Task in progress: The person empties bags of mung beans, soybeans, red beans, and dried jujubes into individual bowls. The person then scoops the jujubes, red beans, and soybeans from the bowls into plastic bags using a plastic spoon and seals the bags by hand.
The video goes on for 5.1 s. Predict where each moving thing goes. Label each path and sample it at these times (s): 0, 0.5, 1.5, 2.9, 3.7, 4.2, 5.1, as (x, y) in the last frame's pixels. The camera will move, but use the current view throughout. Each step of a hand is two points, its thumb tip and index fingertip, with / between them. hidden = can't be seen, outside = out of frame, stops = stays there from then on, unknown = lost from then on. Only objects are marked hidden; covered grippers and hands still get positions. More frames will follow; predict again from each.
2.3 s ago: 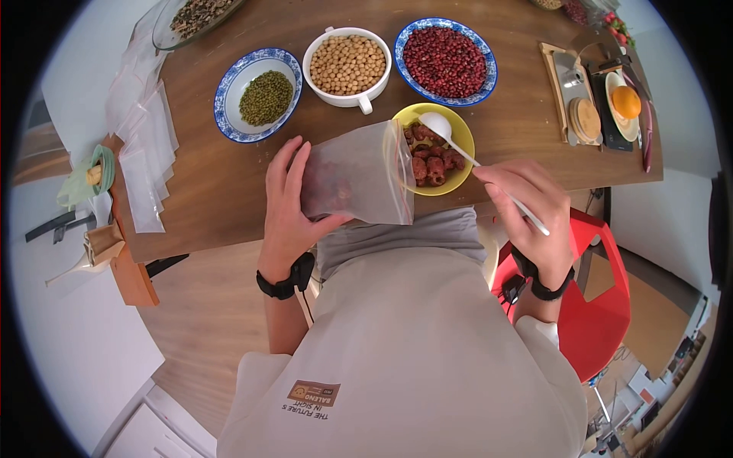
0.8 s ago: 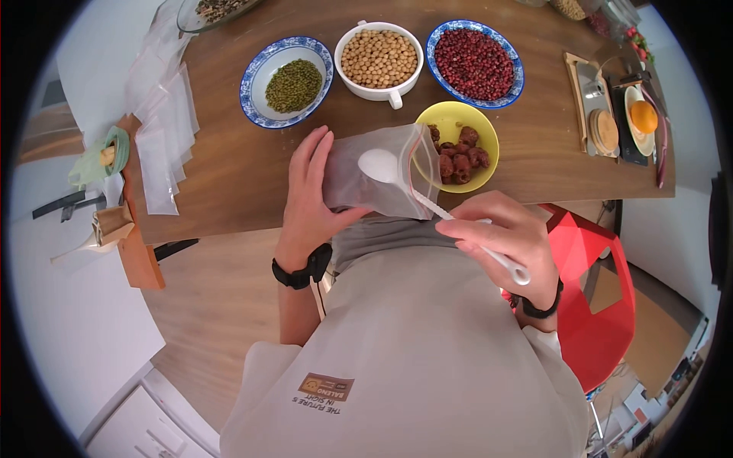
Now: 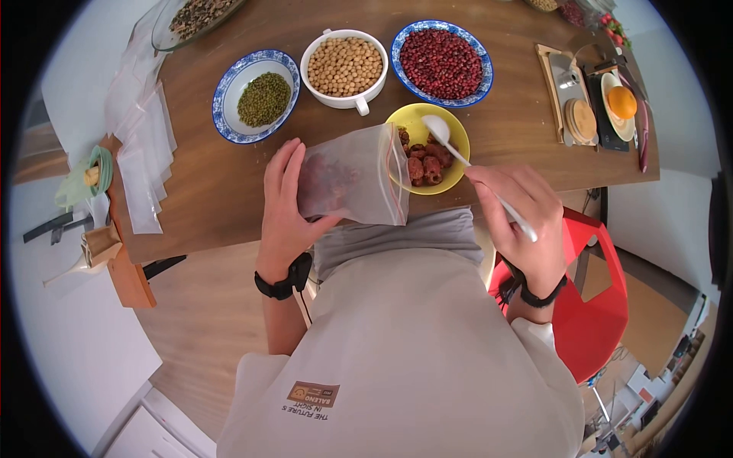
white plastic spoon: (470, 167) (464, 163) (473, 140) (460, 157) (484, 175) (471, 198) (508, 182)
left hand: (337, 212)/(304, 144) (339, 211)/(304, 144) (341, 211)/(306, 144) (340, 213)/(306, 144) (341, 208)/(304, 142) (338, 209)/(302, 143) (257, 205)/(278, 140)
right hand: (483, 188)/(478, 176) (480, 187)/(473, 171) (498, 143)/(481, 137) (475, 173)/(468, 157) (525, 179)/(506, 174) (492, 222)/(484, 209) (514, 196)/(510, 187)

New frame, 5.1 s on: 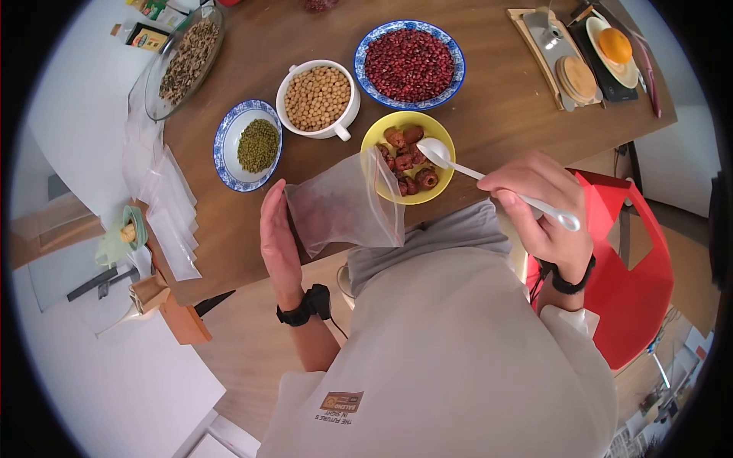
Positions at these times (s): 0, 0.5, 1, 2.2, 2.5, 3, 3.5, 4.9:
white plastic spoon: (488, 180) (461, 190) (428, 179) (487, 178) (404, 219) (432, 234) (457, 191) (439, 156)
clear zip bag with jujubes: (347, 203) (351, 205) (350, 205) (342, 215) (332, 218) (330, 218) (333, 215) (327, 200)
left hand: (261, 250)/(274, 183) (252, 229)/(292, 183) (256, 226)/(295, 186) (266, 227)/(298, 194) (260, 233)/(291, 197) (269, 242)/(286, 206) (362, 255)/(365, 239) (357, 248)/(350, 240)
right hand: (499, 192)/(489, 185) (471, 204)/(467, 199) (445, 197)/(436, 187) (531, 174)/(512, 174) (428, 234)/(417, 223) (457, 250)/(442, 244) (472, 201)/(462, 195) (453, 167)/(441, 158)

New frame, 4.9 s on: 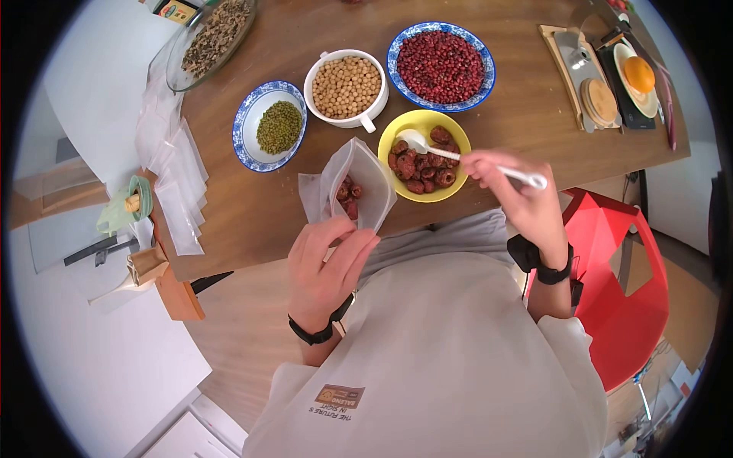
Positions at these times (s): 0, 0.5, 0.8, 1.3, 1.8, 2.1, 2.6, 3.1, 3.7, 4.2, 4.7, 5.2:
white plastic spoon: (464, 159) (471, 148) (486, 158) (456, 237) (451, 183) (466, 156) (454, 211) (446, 177) (461, 171) (469, 160) (492, 157) (420, 247)
right hand: (476, 172)/(466, 161) (495, 145)/(476, 141) (523, 159)/(501, 153) (474, 260)/(464, 248) (464, 194)/(456, 183) (485, 157)/(468, 151) (461, 227)/(461, 220) (458, 199)/(452, 188) (470, 176)/(463, 170) (492, 153)/(473, 152) (528, 155)/(505, 151) (448, 268)/(441, 260)

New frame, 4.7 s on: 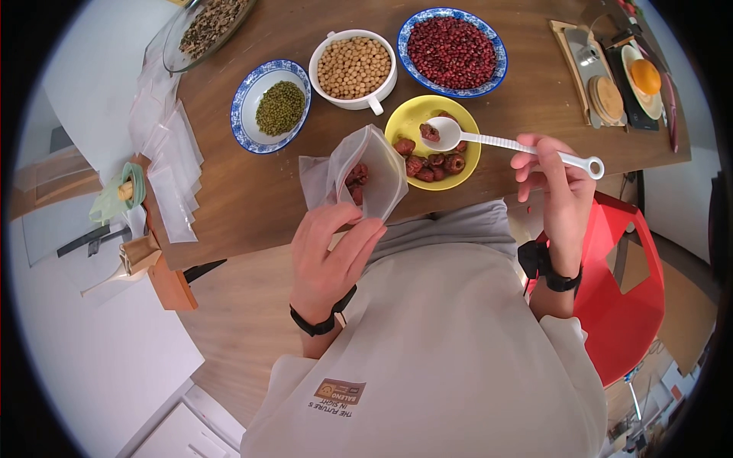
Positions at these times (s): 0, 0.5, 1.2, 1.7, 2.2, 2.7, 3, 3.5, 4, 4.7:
white plastic spoon: (506, 144) (437, 233) (471, 139) (504, 157) (480, 213) (457, 168) (462, 163) (460, 163) (473, 151) (426, 245)
right hand: (543, 144)/(519, 139) (465, 256)/(459, 247) (489, 139)/(472, 131) (551, 166)/(524, 156) (482, 263)/(480, 250) (469, 185)/(461, 176) (472, 179)/(466, 169) (461, 175)/(463, 163) (492, 152)/(479, 146) (452, 278)/(446, 257)

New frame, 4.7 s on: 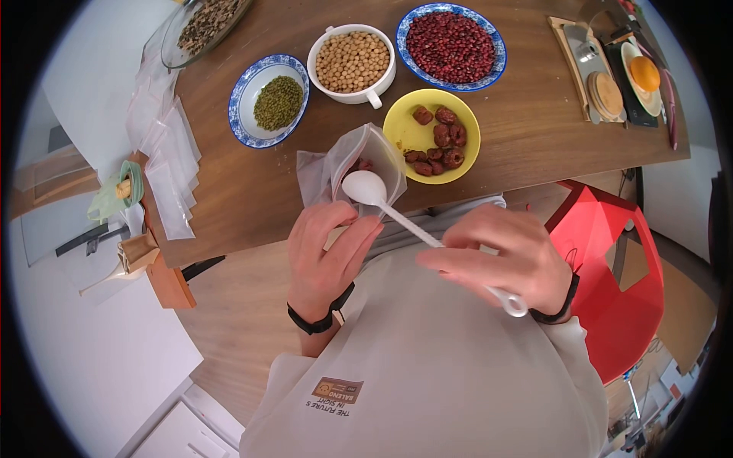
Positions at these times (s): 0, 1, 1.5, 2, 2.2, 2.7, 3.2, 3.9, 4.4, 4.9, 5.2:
white plastic spoon: (426, 237) (466, 180) (468, 167) (486, 162) (454, 185) (471, 145) (456, 154) (463, 153) (457, 153) (486, 142) (446, 204)
yellow bowl: (432, 136) (432, 136) (432, 136) (422, 136) (422, 137) (422, 137) (418, 136) (418, 138) (413, 142) stops
left hand: (374, 229)/(371, 220) (374, 226)/(371, 217) (375, 226)/(371, 217) (374, 226)/(370, 217) (374, 224)/(371, 216) (363, 220)/(356, 212) (363, 222)/(360, 215) stops
right hand: (452, 271)/(446, 250) (469, 201)/(471, 193) (476, 175)/(472, 173) (489, 167)/(487, 164) (456, 198)/(463, 195) (482, 143)/(468, 145) (469, 164)/(457, 159) (482, 149)/(462, 152) (478, 147)/(460, 149) (524, 147)/(503, 142) (475, 228)/(465, 214)

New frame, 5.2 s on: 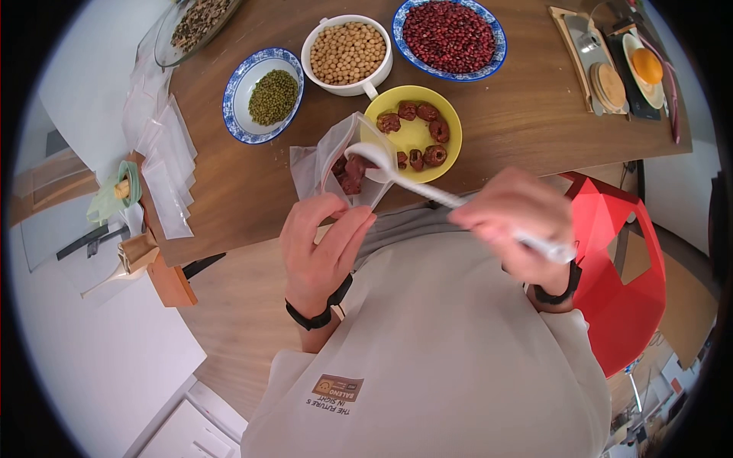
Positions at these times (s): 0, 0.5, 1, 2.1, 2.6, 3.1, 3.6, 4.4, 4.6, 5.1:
white plastic spoon: (447, 199) (445, 220) (479, 162) (501, 156) (493, 171) (476, 176) (468, 173) (467, 148) (467, 140) (486, 165)
clear zip bag with jujubes: (342, 163) (343, 164) (281, 180) (238, 194) (281, 186) (327, 177) (326, 182) (329, 178) (331, 177) (336, 175)
left hand: (369, 219)/(362, 209) (362, 221)/(358, 211) (285, 228)/(274, 227) (204, 249)/(207, 239) (309, 219)/(298, 222) (375, 222)/(361, 221) (377, 235)/(363, 231) (375, 231)/(363, 227) (376, 231)/(364, 225) (384, 226)/(372, 221)
right hand: (477, 223)/(467, 209) (460, 251)/(452, 240) (515, 200)/(499, 190) (524, 173)/(515, 165) (493, 193)/(496, 179) (477, 198)/(473, 190) (476, 187)/(468, 184) (484, 149)/(476, 151) (496, 137)/(483, 137) (556, 199)/(528, 188)

